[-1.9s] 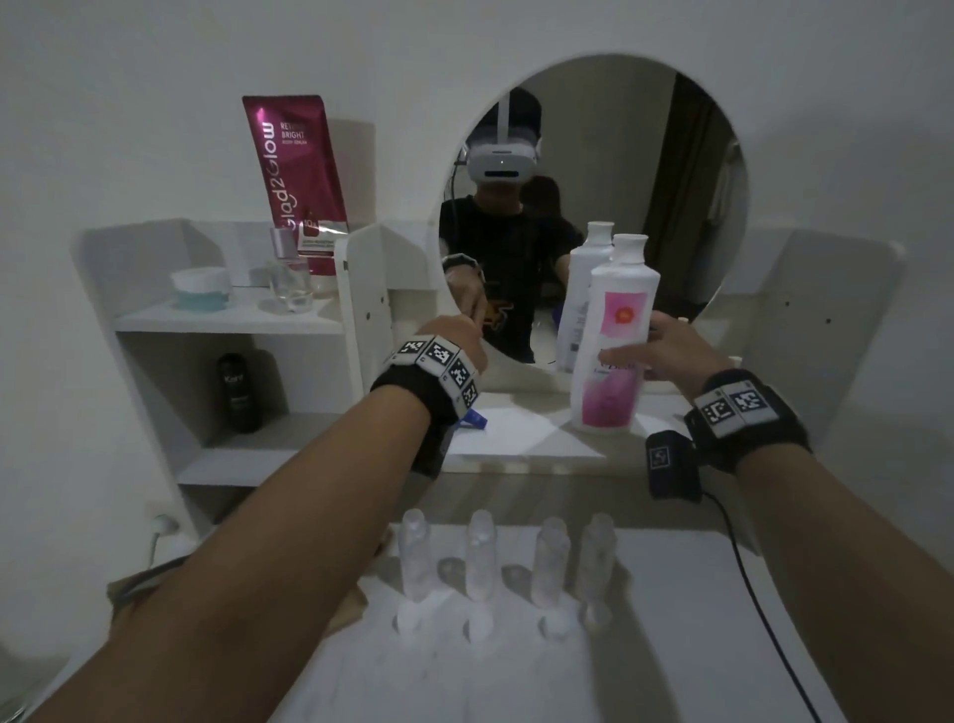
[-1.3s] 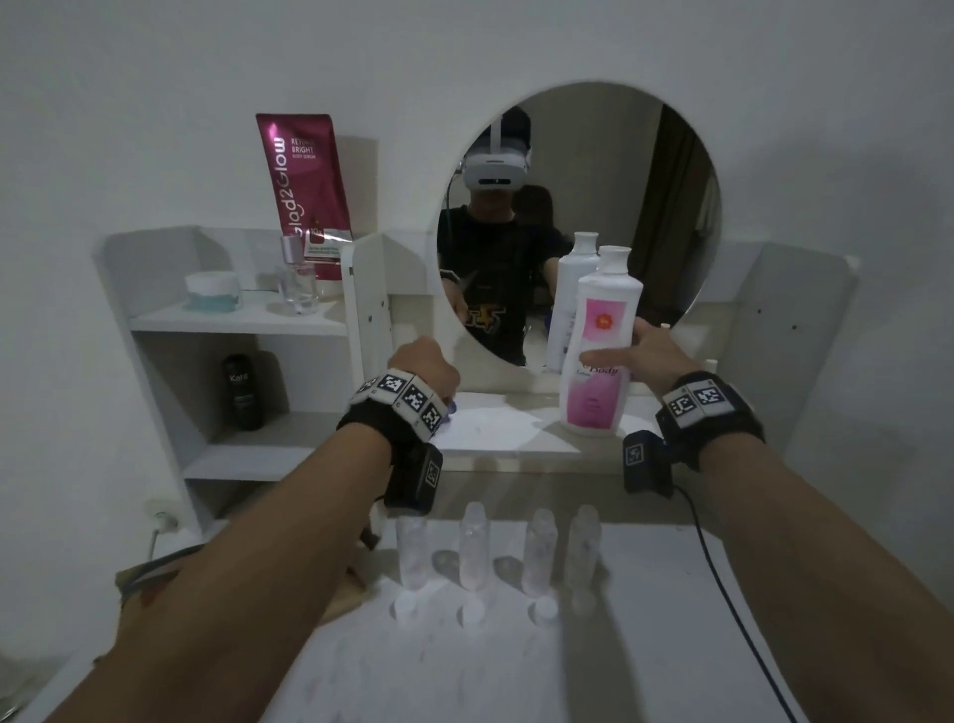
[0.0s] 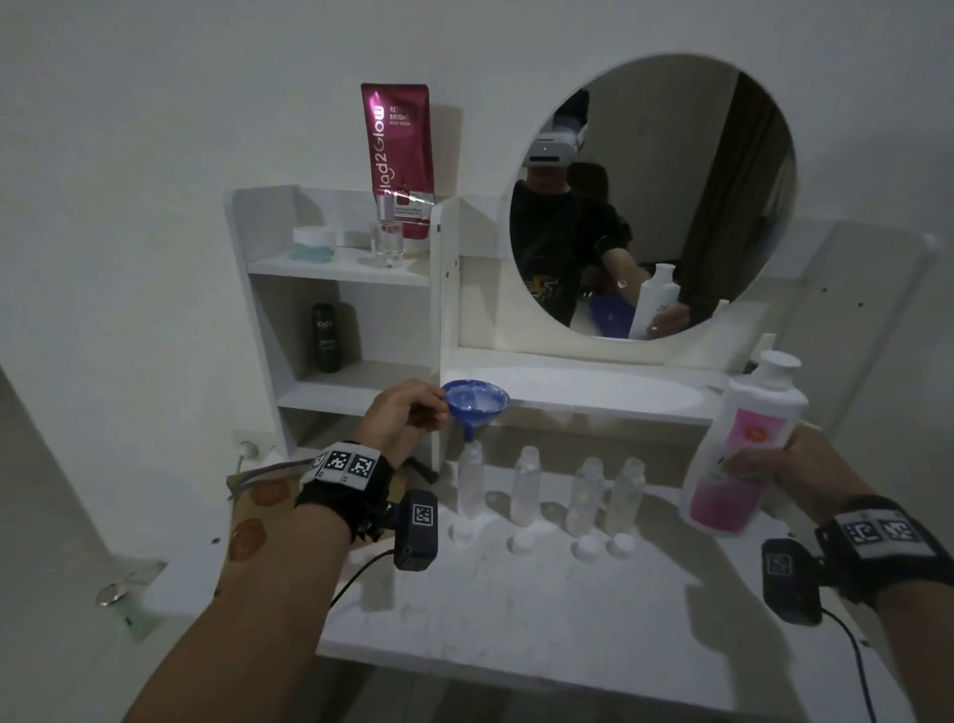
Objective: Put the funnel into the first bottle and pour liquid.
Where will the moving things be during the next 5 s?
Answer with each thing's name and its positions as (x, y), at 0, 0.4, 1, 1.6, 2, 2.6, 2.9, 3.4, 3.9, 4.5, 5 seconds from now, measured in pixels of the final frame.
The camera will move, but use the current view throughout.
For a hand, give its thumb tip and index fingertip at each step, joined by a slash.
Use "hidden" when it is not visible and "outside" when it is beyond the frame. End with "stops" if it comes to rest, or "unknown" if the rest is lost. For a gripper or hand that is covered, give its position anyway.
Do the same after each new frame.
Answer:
white and pink lotion bottle: (744, 450) (729, 480) (730, 480) (731, 481) (730, 480) (741, 490) (739, 493) (776, 494) (773, 493) (750, 394) (591, 351)
white lotion bottle cap: (778, 365) (764, 403) (764, 404) (763, 404) (764, 404) (773, 412) (785, 416) (756, 562) (736, 582) (716, 603) (716, 603)
left hand: (436, 404)/(444, 399) (434, 408)/(442, 404) (436, 409)/(446, 408) (437, 416)/(447, 412) (440, 399)/(438, 407) (770, 408)/(779, 366) (793, 433)/(800, 411) (747, 564)/(764, 549) (721, 619)/(737, 584) (526, 400)/(517, 387) (445, 400)/(418, 430)
right hand: (734, 473)/(732, 443) (722, 503)/(718, 475) (724, 505)/(721, 476) (718, 505)/(720, 480) (721, 509)/(719, 481) (738, 518)/(726, 483) (736, 515)/(728, 483) (771, 521)/(764, 492) (752, 527)/(759, 499) (720, 418)/(738, 375) (589, 386)/(581, 340)

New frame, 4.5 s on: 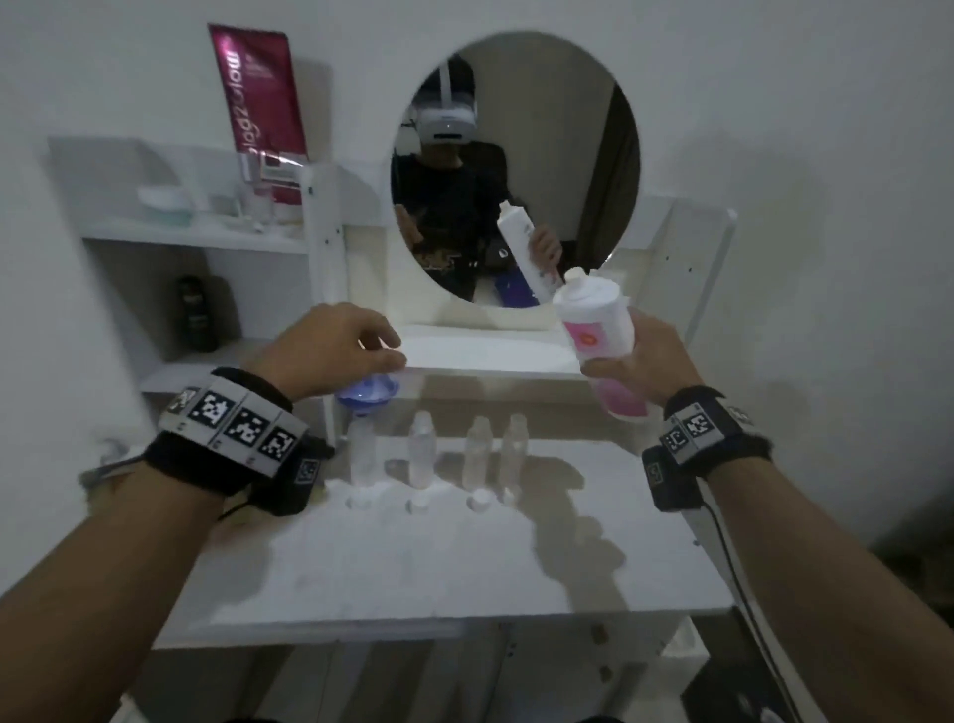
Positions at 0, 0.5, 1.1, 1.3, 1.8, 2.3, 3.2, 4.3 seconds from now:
white and pink lotion bottle: (604, 346) (468, 314) (456, 322) (451, 321) (450, 311) (439, 298) (423, 283) (429, 288)
left hand: (406, 360)/(398, 349) (331, 368)/(305, 402) (330, 378)/(328, 401) stops
right hand: (581, 368)/(595, 331) (472, 347)/(464, 305) (458, 349)/(440, 324) (454, 348)/(435, 325) (452, 332)/(430, 317) (440, 317)/(417, 305) (425, 305)/(404, 297) (429, 307)/(406, 300)

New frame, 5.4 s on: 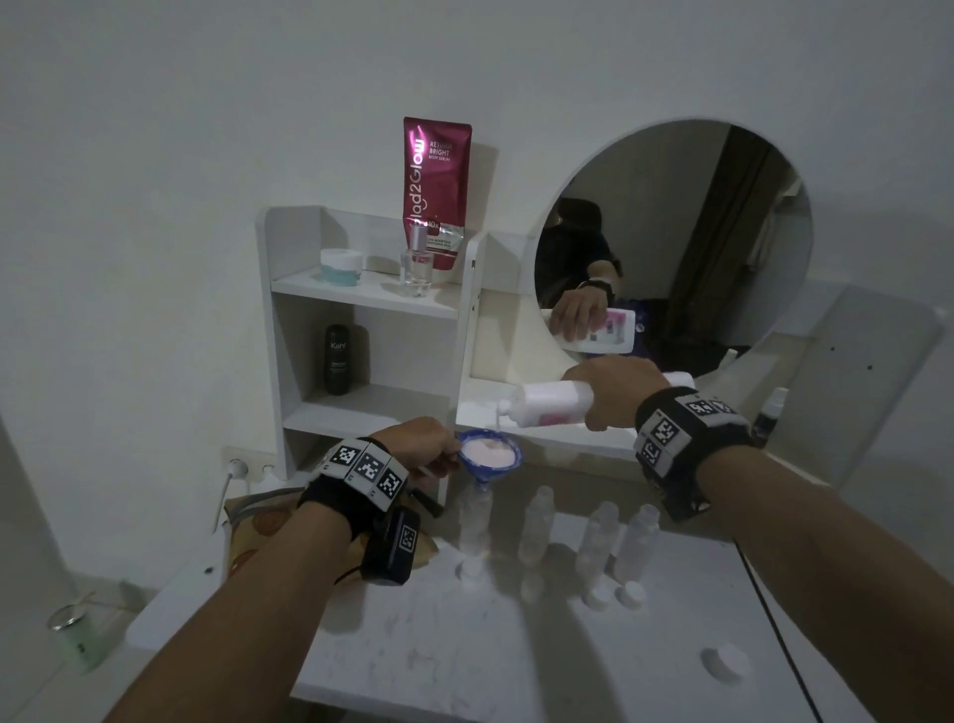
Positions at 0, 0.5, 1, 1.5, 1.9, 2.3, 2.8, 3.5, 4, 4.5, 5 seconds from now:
white and pink lotion bottle: (595, 400) (610, 399) (745, 415) (731, 499) (737, 524) stops
right hand: (589, 425)/(567, 396) (599, 423)/(594, 390) (725, 437)/(725, 401) (729, 524)/(719, 492) (746, 550)/(725, 516) (751, 548)/(734, 501) (704, 487)/(709, 475) (456, 521)/(489, 503) (454, 509)/(477, 495) stops

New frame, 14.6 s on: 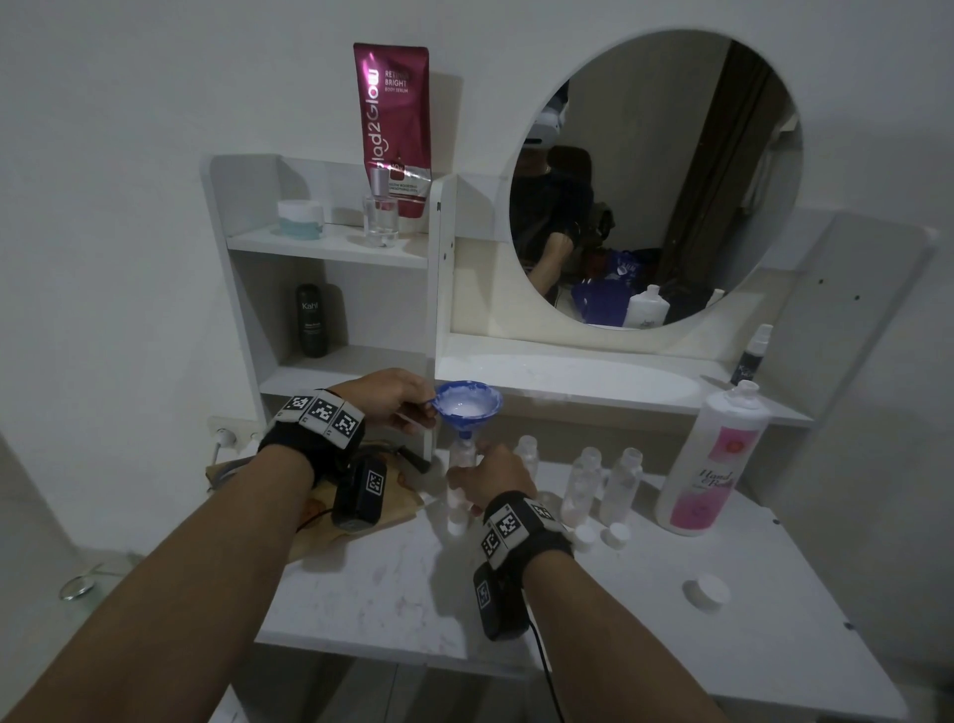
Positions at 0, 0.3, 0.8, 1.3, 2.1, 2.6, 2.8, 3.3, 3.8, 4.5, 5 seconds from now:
blue plastic funnel: (467, 404) (466, 404) (464, 409) (466, 408) (466, 408) (466, 409) (467, 406) (400, 507) (391, 565) (399, 585) (399, 585)
left hand: (430, 392)/(432, 411) (430, 392)/(431, 410) (428, 397)/(431, 415) (430, 398)/(433, 415) (430, 398)/(431, 415) (432, 397)/(432, 416) (430, 397)/(430, 415) (364, 492)/(371, 498) (354, 556)/(356, 553) (468, 519)/(459, 502) (475, 501)/(464, 508)
right hand: (444, 475)/(459, 464) (443, 475)/(459, 462) (442, 478)/(466, 464) (444, 478)/(462, 465) (445, 479)/(464, 467) (445, 480)/(465, 467) (446, 479)/(466, 469) (450, 474)/(466, 470) (451, 482)/(473, 467) (482, 441)/(477, 479) (479, 435)/(475, 475)

